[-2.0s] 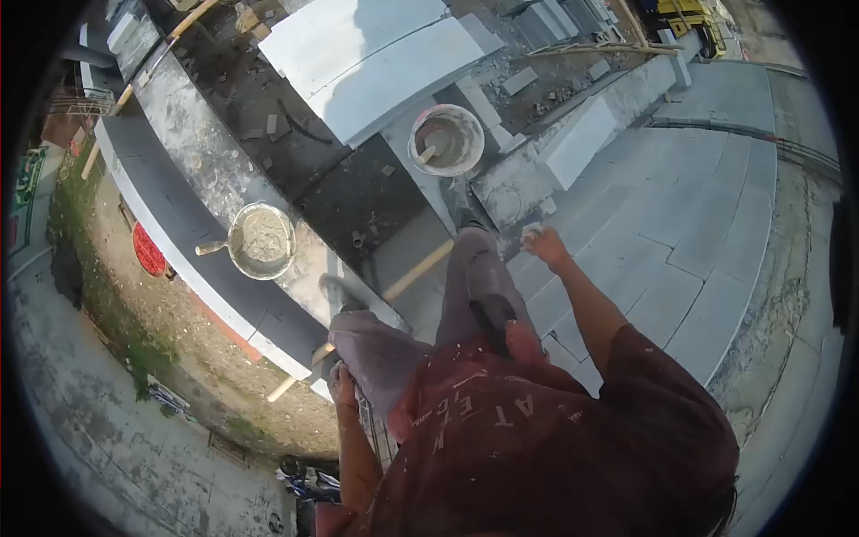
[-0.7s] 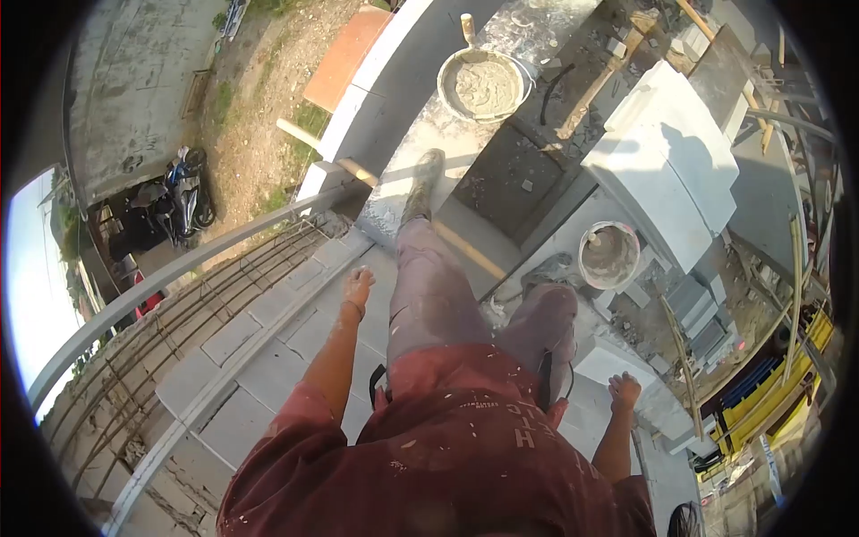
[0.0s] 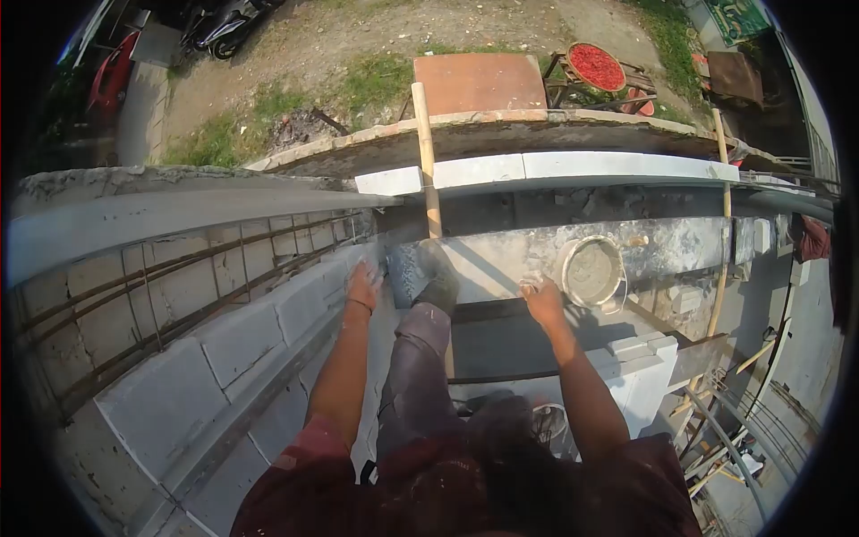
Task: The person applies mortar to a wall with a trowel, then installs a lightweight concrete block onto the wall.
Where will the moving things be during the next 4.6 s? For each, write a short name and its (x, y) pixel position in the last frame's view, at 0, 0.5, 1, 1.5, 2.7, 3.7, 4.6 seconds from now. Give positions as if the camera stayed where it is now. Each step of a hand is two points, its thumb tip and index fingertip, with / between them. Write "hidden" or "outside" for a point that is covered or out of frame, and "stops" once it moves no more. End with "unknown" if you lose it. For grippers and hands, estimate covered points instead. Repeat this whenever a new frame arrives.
thin guide string line: hidden (523, 164) (493, 164) (465, 172) (526, 202) (513, 195) (540, 179)
left hand: (362, 260)/(366, 257) (347, 221)/(349, 218) (362, 179)/(360, 179) (359, 212)/(358, 205) (346, 189)/(350, 189) (352, 210)/(353, 205) (383, 214)/(385, 208)
right hand: (525, 286)/(524, 278) (434, 238)/(437, 234) (370, 188)/(374, 188) (399, 225)/(394, 220) (442, 169)/(437, 173) (410, 193)/(409, 190) (415, 221)/(417, 212)

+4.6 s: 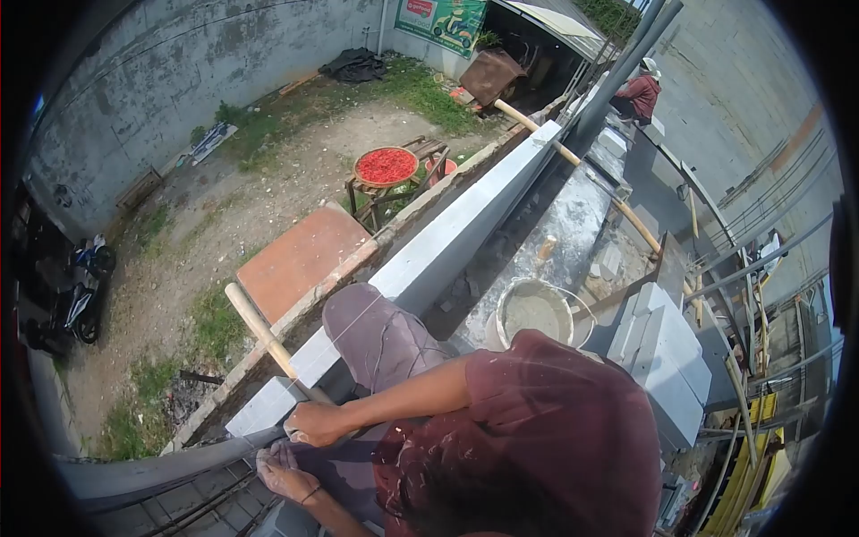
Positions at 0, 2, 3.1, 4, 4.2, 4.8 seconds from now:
thin guide string line: (396, 285) hidden (357, 320) (381, 305) (380, 304) (370, 311)

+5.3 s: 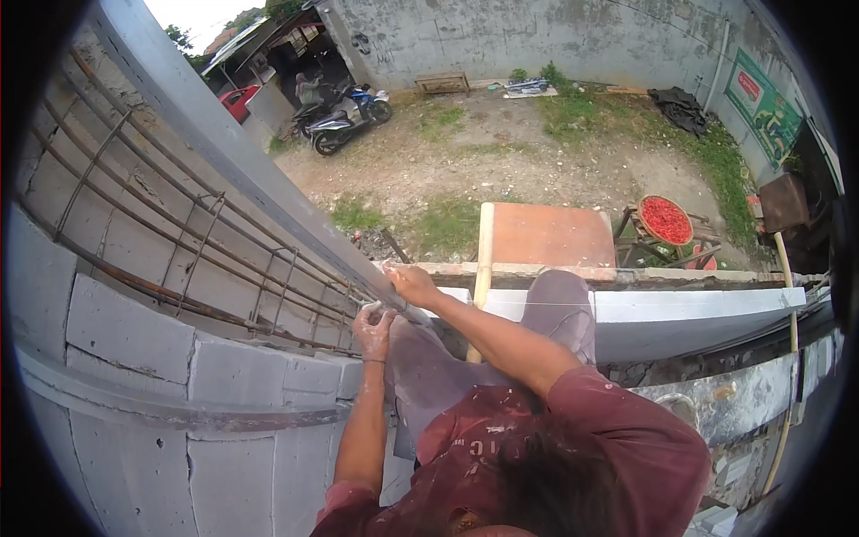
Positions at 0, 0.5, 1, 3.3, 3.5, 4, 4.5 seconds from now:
thin guide string line: (584, 306) (586, 307) (596, 305) (628, 319) stops
left hand: (392, 310)/(382, 304) (404, 305)/(384, 307) (405, 303)/(385, 307) (380, 322)/(373, 317) (401, 317)/(394, 311) (407, 304)/(393, 296) (363, 309)/(384, 319)
right hand: (384, 271)/(389, 281) (388, 271)/(389, 277) (440, 315)/(440, 320) (495, 333)/(494, 334) (493, 337)/(492, 335) (499, 338)/(499, 333) (522, 313)/(522, 324)

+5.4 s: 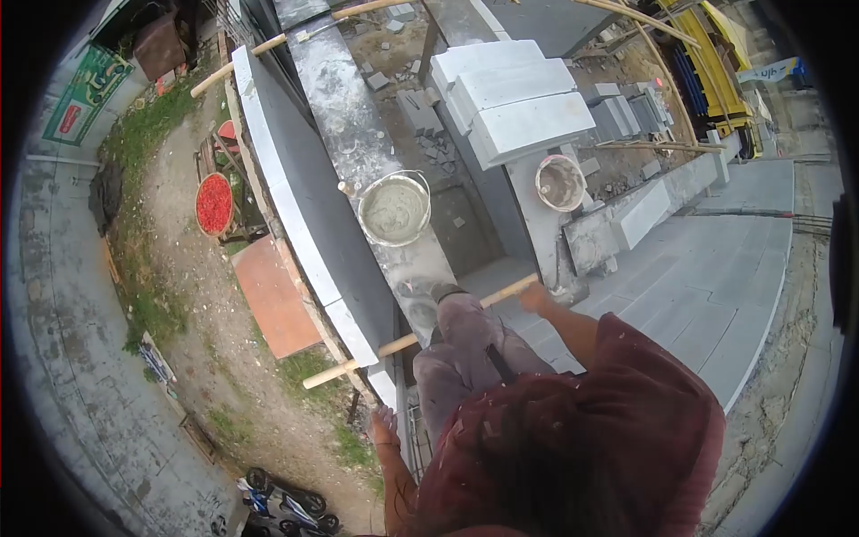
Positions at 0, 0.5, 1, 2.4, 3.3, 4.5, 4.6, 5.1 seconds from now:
mortar-stained metal hatchet: (313, 31) (313, 31) (313, 31) (335, 26) (388, 64) hidden hidden (332, 265)
left hand: (370, 409)/(377, 404) (351, 377)/(353, 379) (271, 266)/(277, 263) (327, 31)/(323, 26) (389, 46)/(387, 56) (504, 102)/(494, 103) (491, 89)/(481, 91) (501, 129)/(494, 124)
right hand: (517, 292)/(519, 298) (540, 362)/(538, 366) (515, 294)/(514, 298) (382, 102)/(380, 109) (411, 123)/(403, 128) (288, 209)/(290, 210) (293, 179)/(294, 181) (345, 260)/(338, 255)

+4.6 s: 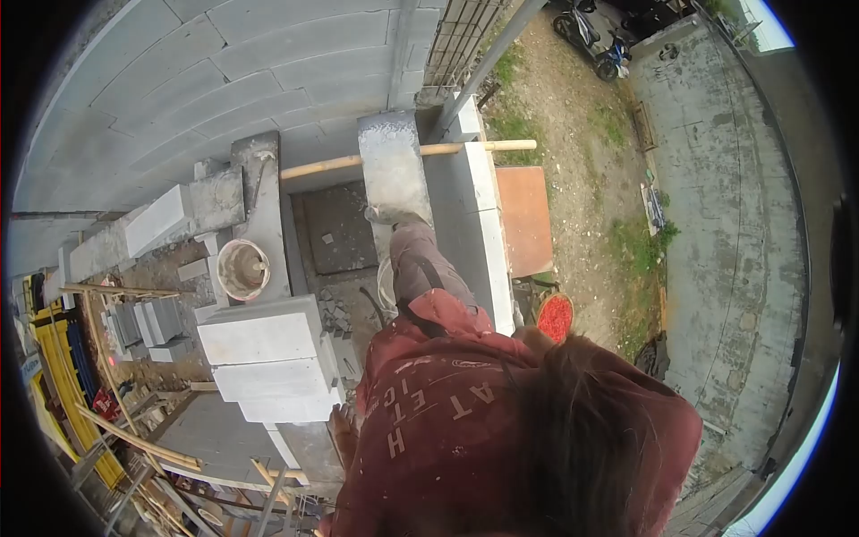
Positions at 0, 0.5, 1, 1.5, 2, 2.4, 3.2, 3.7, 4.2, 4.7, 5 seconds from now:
mortar-stained metal hatchet: hidden (490, 238) (460, 139) (468, 155) (468, 149) (458, 150) (521, 114) (479, 106) (471, 111) (467, 108) (474, 102)
left hand: (328, 386)/(333, 384) (322, 346)/(324, 350) (306, 248)/(306, 258) (324, 256)/(318, 270) (332, 269)/(331, 281) (328, 266)/(328, 279) (341, 217)/(344, 226) (344, 255)/(345, 264) (342, 262)/(344, 272) (347, 251)/(349, 260) (341, 251)/(344, 261)
right hand: (506, 334)/(506, 332) (480, 254)/(484, 260) (461, 153)/(456, 158) (470, 166)/(464, 171) (470, 162)/(465, 167) (458, 163)/(456, 168) (523, 133)/(527, 140) (487, 129)/(487, 132) (478, 132)/(480, 133) (476, 131)/(477, 133) (491, 130)/(495, 135)

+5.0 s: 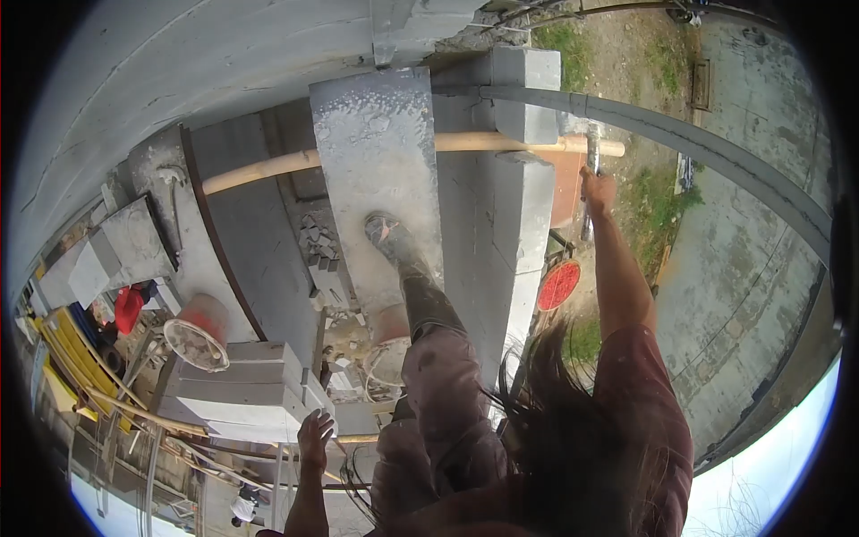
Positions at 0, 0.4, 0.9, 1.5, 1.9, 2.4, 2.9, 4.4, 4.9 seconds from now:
mortar-stained metal hatchet: (592, 164) (482, 164) (174, 225) hidden (57, 282) (79, 264) (83, 271) (52, 285) (63, 270)
left hand: (313, 416)/(319, 409) (322, 482)/(329, 471) (404, 506)/(396, 499) (181, 412)/(189, 405) (65, 315)/(71, 309) (71, 297)/(77, 296) (70, 295)/(74, 292) (76, 280)/(80, 275) (93, 278)/(101, 258)
right hand: (584, 167)/(586, 180) (639, 326)/(649, 332) (550, 367)/(564, 369) (35, 319)/(34, 317) (62, 283)/(63, 282) (85, 268)/(86, 261) (87, 273)/(85, 263) (47, 285)/(50, 285) (70, 289)/(67, 282)

